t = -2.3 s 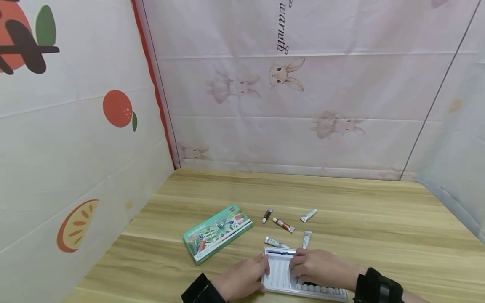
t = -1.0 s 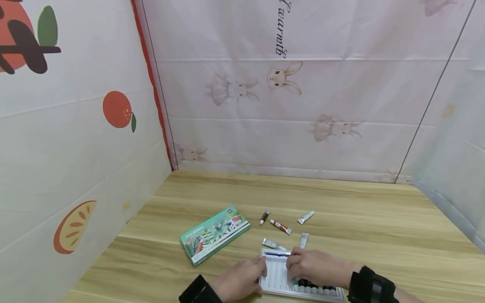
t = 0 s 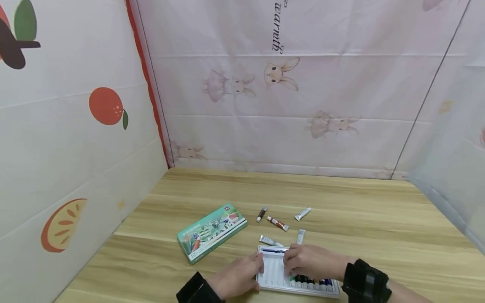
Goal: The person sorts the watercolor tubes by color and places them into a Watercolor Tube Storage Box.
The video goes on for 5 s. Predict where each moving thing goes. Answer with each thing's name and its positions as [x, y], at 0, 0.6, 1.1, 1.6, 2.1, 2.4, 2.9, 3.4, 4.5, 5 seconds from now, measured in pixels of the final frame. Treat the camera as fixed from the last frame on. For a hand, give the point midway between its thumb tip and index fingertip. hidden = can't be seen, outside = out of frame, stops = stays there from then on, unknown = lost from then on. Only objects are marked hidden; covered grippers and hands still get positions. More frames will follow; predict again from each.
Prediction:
left hand: [259, 281] [259, 279] [259, 279] [259, 281] [277, 277] [285, 283] [260, 272] stops
right hand: [285, 275] [286, 275] [288, 261] [291, 266] [290, 267] [291, 271] [292, 267] [291, 265] [292, 272] [296, 273]

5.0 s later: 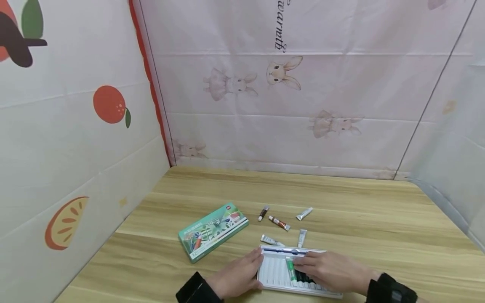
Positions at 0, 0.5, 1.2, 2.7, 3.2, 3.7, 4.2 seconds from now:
white paint tube: [302, 238] [302, 238] [302, 238] [301, 239] [286, 267] hidden hidden
right hand: [297, 273] [290, 271] [288, 270] [298, 243] [282, 263] [282, 270] [280, 275]

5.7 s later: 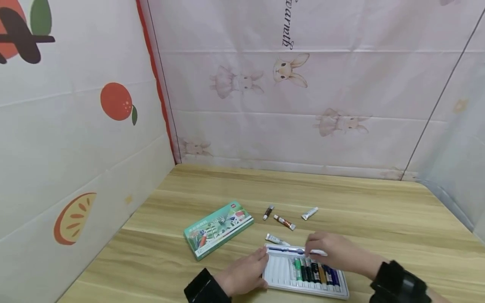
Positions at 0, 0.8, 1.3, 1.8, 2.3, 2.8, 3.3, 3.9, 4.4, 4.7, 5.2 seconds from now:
white paint tube: [310, 213] [310, 213] [310, 213] [310, 213] [310, 212] [307, 213] [310, 220] [300, 228] [287, 256] hidden hidden
right hand: [304, 260] [320, 265] [321, 264] [310, 236] [311, 208] [306, 215] [306, 220] [297, 230] [282, 256] [280, 267] [279, 273]

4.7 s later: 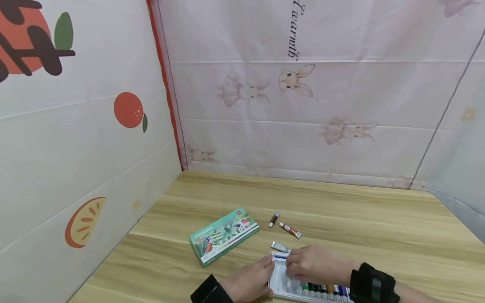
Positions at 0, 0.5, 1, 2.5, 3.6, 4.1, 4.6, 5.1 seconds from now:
right hand: [286, 277] [284, 283] [286, 281] [289, 252] [267, 222] [273, 249] [278, 246] [280, 249]

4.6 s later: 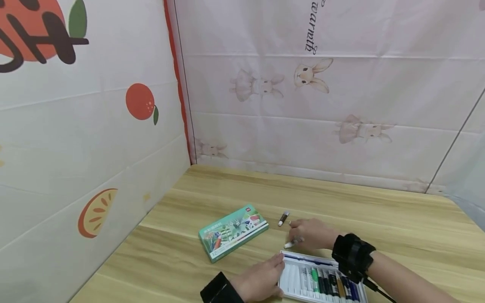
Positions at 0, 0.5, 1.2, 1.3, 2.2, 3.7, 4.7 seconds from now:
white paint tube: [293, 242] [296, 244] [294, 284] [294, 283] hidden [297, 277] [297, 277]
red-brown paint tube: [302, 229] [302, 229] [302, 229] [302, 229] [302, 229] [300, 229] [294, 257]
right hand: [288, 244] [290, 247] [288, 280] [289, 280] [292, 284] [293, 227] [283, 260]

